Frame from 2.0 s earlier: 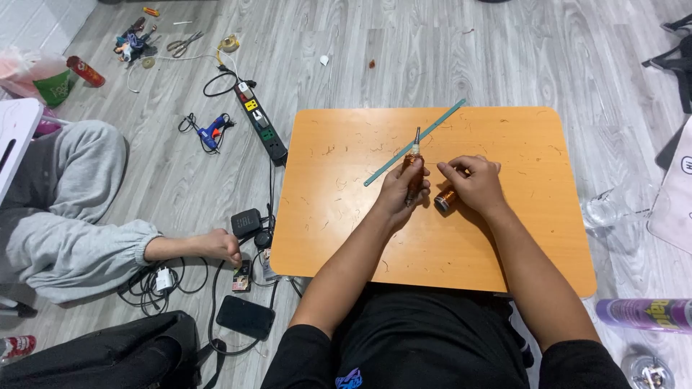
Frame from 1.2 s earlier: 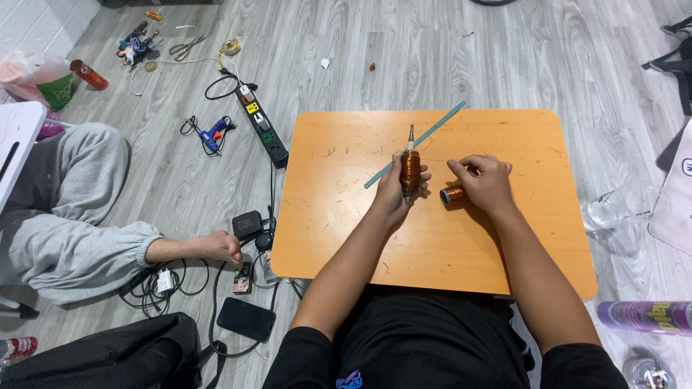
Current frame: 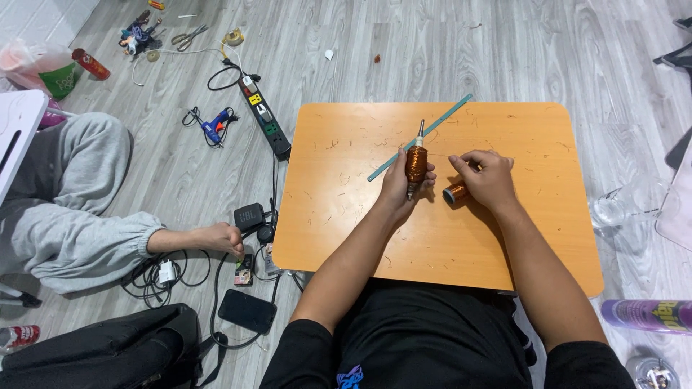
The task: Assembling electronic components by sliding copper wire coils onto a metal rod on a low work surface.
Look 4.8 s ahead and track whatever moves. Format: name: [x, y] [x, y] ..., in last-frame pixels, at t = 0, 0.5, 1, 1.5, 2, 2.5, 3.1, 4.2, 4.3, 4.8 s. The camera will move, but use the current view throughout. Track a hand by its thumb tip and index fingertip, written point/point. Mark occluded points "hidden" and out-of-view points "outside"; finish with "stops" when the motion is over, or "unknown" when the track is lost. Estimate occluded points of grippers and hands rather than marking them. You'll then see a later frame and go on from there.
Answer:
small copper wire spool: [456, 191] [455, 191] [454, 190] [458, 196] [461, 200] [458, 200] [462, 200] stops
left hand: [399, 147]/[419, 156] [413, 148]/[414, 159] [406, 145]/[427, 154] [398, 143]/[415, 152] [415, 152]/[419, 152] [402, 144]/[418, 152] [409, 155]/[418, 149] [406, 146]/[422, 152] [407, 145]/[424, 152] [419, 150]/[426, 159]

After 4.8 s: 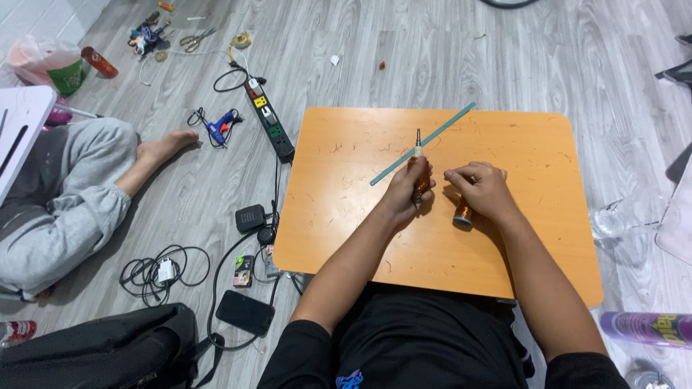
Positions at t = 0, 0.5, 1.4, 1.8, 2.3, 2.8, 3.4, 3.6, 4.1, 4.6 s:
left hand: [422, 156]/[429, 166] [415, 154]/[424, 163] [427, 159]/[436, 176] [414, 152]/[429, 170] [429, 168]/[432, 173] [420, 155]/[431, 169] [429, 162]/[425, 169] [421, 156]/[438, 165] [433, 169]/[425, 166] [419, 155]/[427, 167]

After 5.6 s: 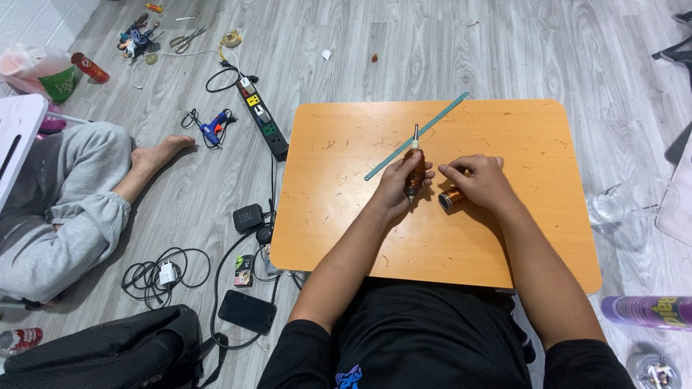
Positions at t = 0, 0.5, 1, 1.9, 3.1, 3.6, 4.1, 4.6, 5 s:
left hand: [418, 153]/[421, 159] [429, 164]/[429, 163] [422, 155]/[430, 160] [416, 152]/[426, 152] [405, 147]/[424, 151] [424, 156]/[420, 158] [410, 148]/[420, 152] [422, 156]/[417, 158] [415, 150]/[424, 158]

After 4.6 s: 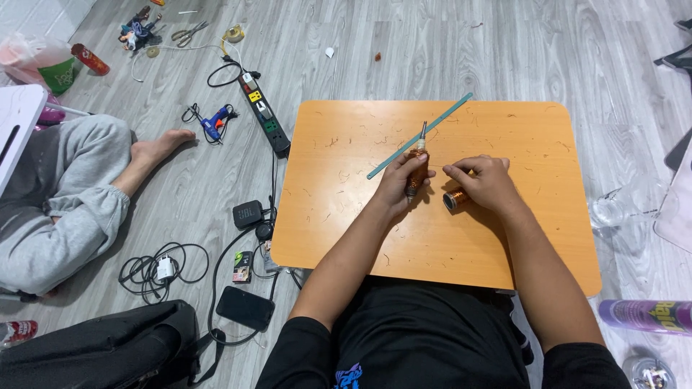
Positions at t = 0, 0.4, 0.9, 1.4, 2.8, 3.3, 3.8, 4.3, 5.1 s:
left hand: [425, 156]/[419, 157] [418, 149]/[427, 158] [428, 153]/[417, 154] [427, 154]/[428, 161] [416, 149]/[416, 153] [401, 146]/[423, 152] [420, 149]/[420, 160] [427, 155]/[424, 159] [426, 154]/[423, 159]

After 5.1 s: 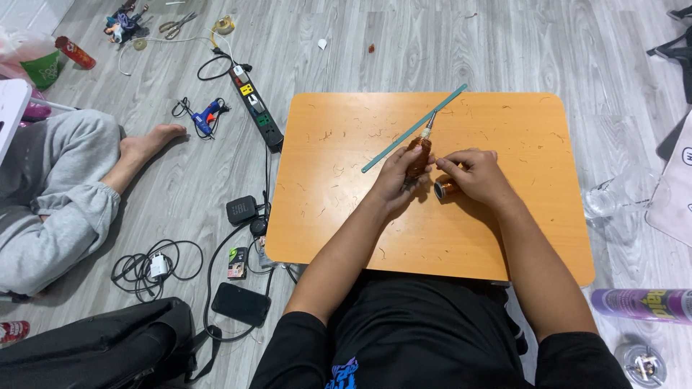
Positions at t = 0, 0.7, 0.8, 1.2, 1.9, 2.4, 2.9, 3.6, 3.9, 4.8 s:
left hand: [421, 147]/[417, 152] [413, 138]/[432, 149] [419, 145]/[431, 150] [414, 142]/[420, 148] [425, 150]/[421, 152] [412, 142]/[425, 151] [414, 144]/[417, 145] [419, 148]/[424, 153] [414, 143]/[418, 154] [404, 137]/[421, 150]

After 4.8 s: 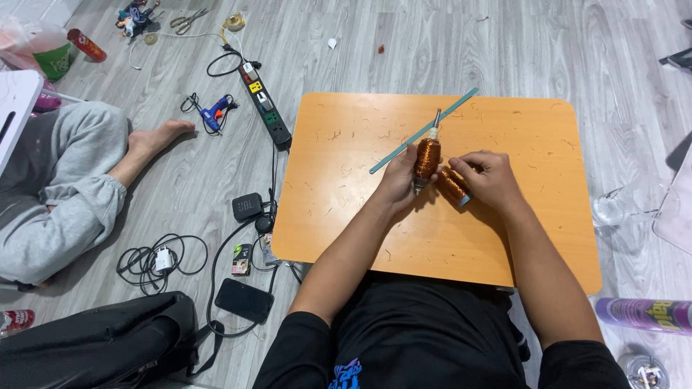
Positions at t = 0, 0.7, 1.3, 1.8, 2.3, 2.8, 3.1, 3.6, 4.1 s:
left hand: [414, 138]/[430, 152] [420, 144]/[433, 147] [431, 151]/[435, 152] [414, 139]/[440, 154] [433, 153]/[431, 156] [429, 150]/[434, 153] [413, 137]/[435, 149] [425, 144]/[426, 146] [410, 138]/[426, 144]

